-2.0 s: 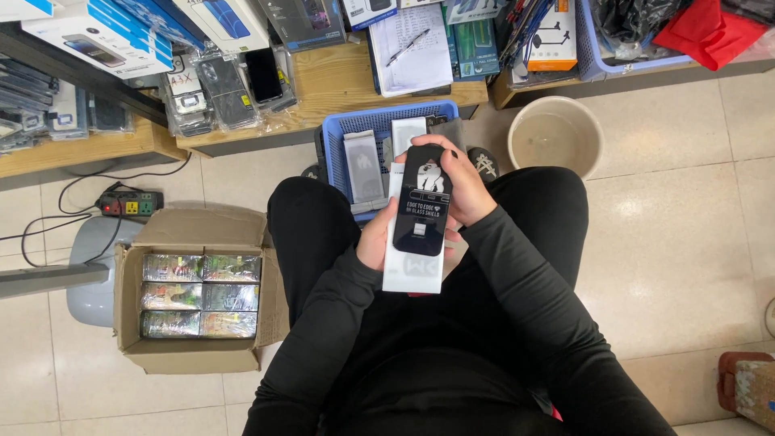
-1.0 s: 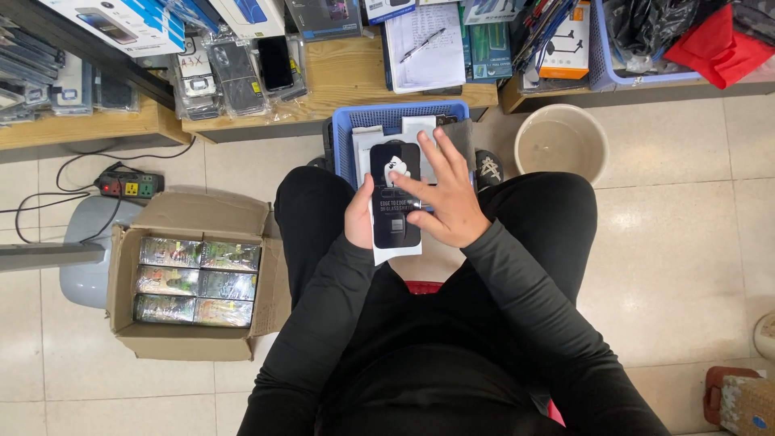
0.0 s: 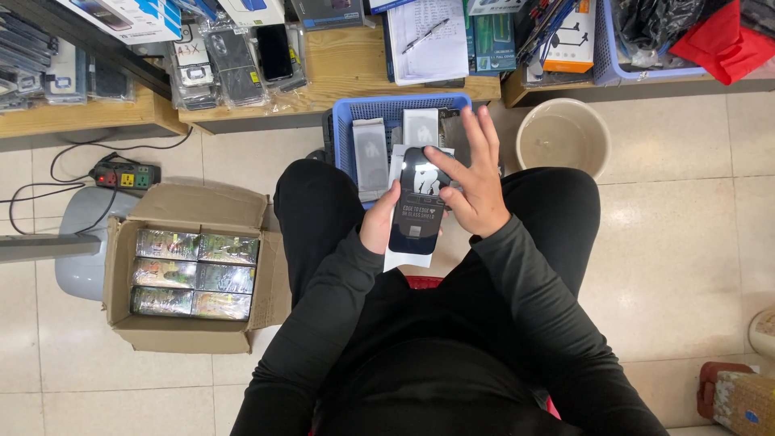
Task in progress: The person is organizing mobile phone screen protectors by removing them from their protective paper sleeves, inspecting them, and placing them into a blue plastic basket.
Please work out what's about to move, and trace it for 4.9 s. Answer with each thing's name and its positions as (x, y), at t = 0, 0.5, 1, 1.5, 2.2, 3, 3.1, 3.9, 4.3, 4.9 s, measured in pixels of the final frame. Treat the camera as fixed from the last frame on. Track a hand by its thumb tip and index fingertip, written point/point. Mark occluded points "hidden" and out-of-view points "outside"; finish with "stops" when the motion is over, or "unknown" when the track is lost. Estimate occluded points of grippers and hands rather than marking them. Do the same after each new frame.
black glass screen protector: (419, 201) (376, 174) (417, 201) (415, 201) (385, 180) (335, 164) (333, 163) (349, 167) (355, 167) (385, 182)
white paper sleeve: (409, 216) (374, 186) (404, 212) (404, 214) (378, 188) (331, 168) (330, 168) (344, 173) (350, 174) (365, 180)
left hand: (403, 181)/(435, 180) (343, 154)/(402, 153) (395, 183)/(421, 176) (395, 185)/(431, 189) (364, 158)/(397, 146) (293, 146)/(337, 123) (290, 146)/(333, 121) (305, 149)/(354, 129) (316, 150)/(360, 132) (370, 168)/(375, 144)
right hand: (441, 194)/(423, 150) (379, 269)/(356, 226) (416, 220)/(398, 173) (436, 194)/(429, 142) (422, 197)/(409, 152) (401, 225)/(376, 190) (403, 229)/(375, 198) (404, 240)/(387, 199) (396, 250)/(381, 212) (397, 257)/(377, 223)

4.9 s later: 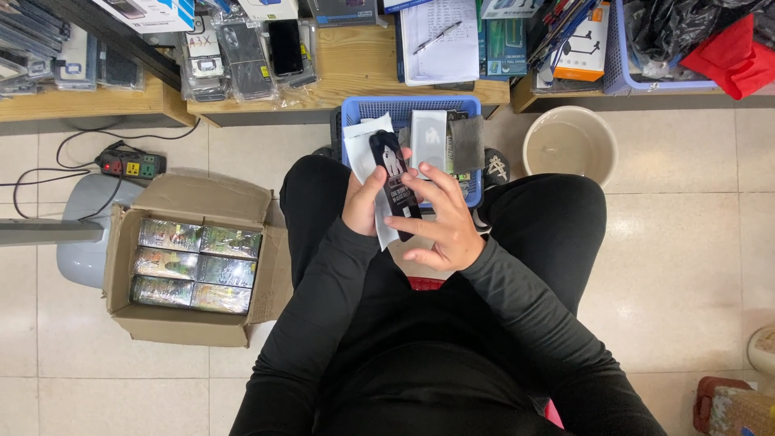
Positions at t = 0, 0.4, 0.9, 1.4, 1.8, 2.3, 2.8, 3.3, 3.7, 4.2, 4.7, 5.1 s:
black glass screen protector: (395, 182) (411, 183) (431, 185) (457, 185) (463, 194) (458, 194) (456, 194) (455, 195) (456, 194) (432, 174) (409, 164) (415, 164)
white paper sleeve: (374, 178) (405, 191) (413, 184) (406, 175) (407, 181) (409, 184) (410, 183) (409, 184) (412, 179) (422, 176) (402, 176) (408, 176)
left hand: (379, 167)/(385, 143) (424, 207)/(410, 145) (441, 221)/(420, 146) (425, 186)/(407, 145) (424, 183)/(413, 149) (427, 179)/(416, 150) (423, 177)/(413, 150) (426, 180)/(414, 149) (427, 184)/(415, 145) (444, 201)/(425, 150) (368, 138)/(446, 158) (382, 137)/(451, 155)
right hand: (405, 257)/(386, 222) (433, 231)/(414, 190) (457, 188)/(443, 153) (497, 146)/(470, 120) (505, 154)/(461, 128) (497, 153)/(454, 130) (495, 153)/(449, 133) (493, 156)/(448, 136) (494, 160)/(451, 136) (456, 179)/(461, 128) (471, 152)/(446, 144) (469, 151)/(445, 146)

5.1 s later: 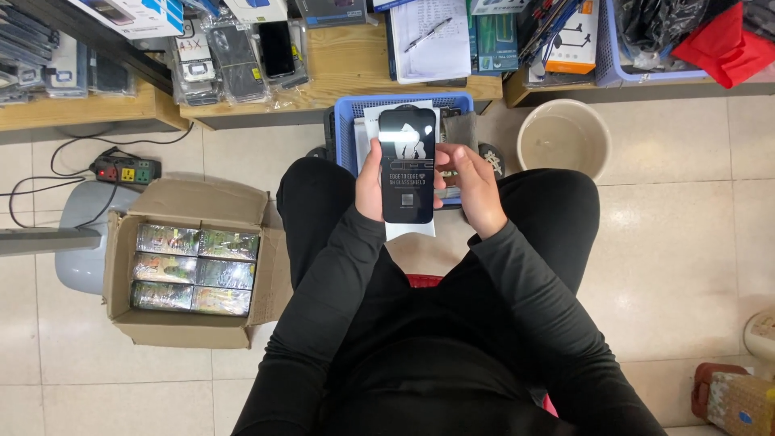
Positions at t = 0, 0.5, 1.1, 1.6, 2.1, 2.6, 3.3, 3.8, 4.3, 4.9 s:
black glass screen protector: (407, 165) (444, 156) (468, 184) (456, 189) (487, 149) (485, 149) (429, 156) hidden hidden hidden
white paper sleeve: (400, 177) (439, 159) (430, 176) (422, 198) (427, 177) (427, 176) (421, 201) (423, 205) (432, 194) (414, 177)
left hand: (373, 139)/(442, 155) (439, 170)/(445, 139) (428, 171)/(427, 172) (433, 167)/(433, 162) (426, 170)/(433, 166) (428, 172)/(437, 165) (421, 166)/(421, 166) (427, 165)/(425, 164) (447, 178)/(440, 178) (419, 151)/(410, 163)
right hand: (459, 150)/(437, 145) (445, 164)/(457, 125) (495, 159)/(499, 103) (476, 166)/(474, 108) (549, 128)/(529, 110) (533, 129)/(534, 114) (441, 168)/(441, 148) (434, 178)/(434, 162) (444, 167)/(449, 151) (412, 207)/(413, 191)

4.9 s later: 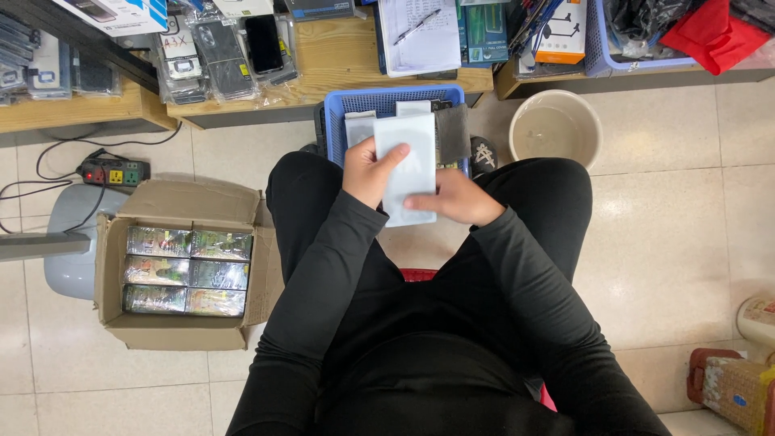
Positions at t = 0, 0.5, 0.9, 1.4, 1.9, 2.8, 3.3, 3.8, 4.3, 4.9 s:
white paper sleeve: (406, 170) (396, 155) (439, 182) (436, 190) (408, 171) (372, 122) (373, 105) (373, 112) (364, 130) (364, 130)
white paper sleeve: (414, 109) (414, 109) (414, 109) (414, 109) (414, 109) (414, 109) (414, 109) (414, 109) (418, 120) (400, 123)
left hand: (410, 143)/(401, 155) (370, 121)/(379, 113) (428, 157)/(419, 168) (422, 152)/(417, 162) (354, 119)/(348, 107) (361, 151)/(359, 141) (380, 151)/(361, 143) (381, 155)/(356, 137) (411, 142)/(389, 136) (395, 136)/(386, 139)
right hand: (404, 200)/(406, 183) (390, 216)/(389, 227) (441, 149)/(438, 170) (444, 137)/(439, 158) (401, 186)/(404, 201) (422, 175)/(417, 169) (407, 196)/(400, 187) (403, 205)/(398, 194) (404, 204)/(399, 191) (421, 177)/(421, 167)

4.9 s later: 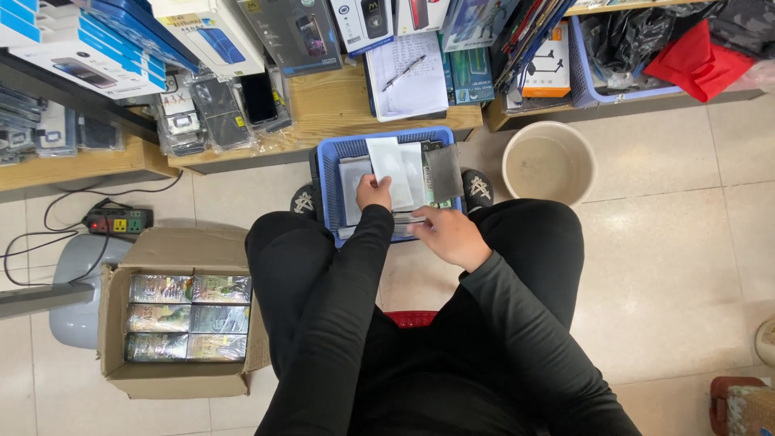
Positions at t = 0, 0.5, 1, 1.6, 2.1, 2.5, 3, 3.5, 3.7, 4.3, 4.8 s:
white paper sleeve: (390, 172) (385, 203) (353, 261) (359, 242) (356, 230) (366, 241) (430, 262) (434, 275) (434, 279) (430, 283) (419, 260)
black glass screen protector: hidden hidden hidden hidden hidden hidden (453, 198) (453, 198) (453, 198) (455, 185) (434, 203)
left hand: (388, 178)/(380, 181) (384, 189)/(378, 175) (338, 197)/(398, 197) (338, 192)/(403, 200) (339, 193)/(398, 197) (364, 204)/(403, 204) (426, 236)/(454, 234) (437, 245)/(457, 235) (442, 249)/(460, 234) (426, 240)/(455, 240) (405, 206)/(451, 220)
right hand: (412, 227)/(413, 215) (407, 214)/(402, 226) (389, 258)/(386, 268) (389, 250)/(383, 247) (381, 256)/(376, 250) (424, 216)/(414, 213) (463, 188)/(465, 197) (468, 190)/(438, 177) (471, 189)/(440, 176) (498, 129)/(459, 126) (482, 140)/(438, 145)

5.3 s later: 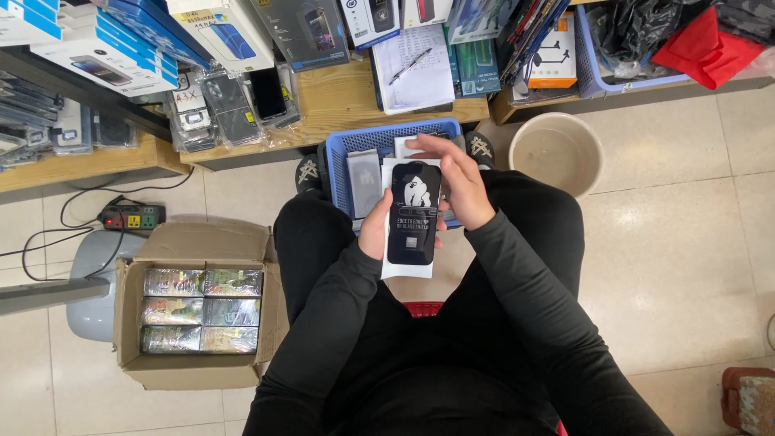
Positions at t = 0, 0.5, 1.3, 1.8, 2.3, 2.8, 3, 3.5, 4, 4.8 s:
white paper sleeve: (408, 228) (400, 231) (385, 209) (409, 233) (363, 202) (404, 230) (406, 269) (400, 228) (387, 211) (346, 189)
black glass screen protector: (413, 213) (407, 216) (383, 202) (418, 224) (372, 194) (414, 221) (421, 224) (411, 219) (402, 209) (349, 183)
left hand: (389, 182)/(439, 195) (383, 189)/(425, 189) (348, 175)/(408, 173) (398, 204)/(433, 195) (338, 175)/(396, 169) (384, 182)/(410, 193) (404, 203)/(427, 204) (392, 198)/(428, 197) (377, 179)/(405, 172) (316, 168)/(362, 153)
right hand: (442, 158)/(417, 141) (421, 219)/(408, 172) (394, 272)/(369, 238) (441, 212)/(428, 167) (380, 287)/(353, 250) (414, 237)/(394, 197) (426, 226)/(409, 183) (435, 212)/(429, 163) (428, 213)/(422, 160) (407, 255)/(381, 217)

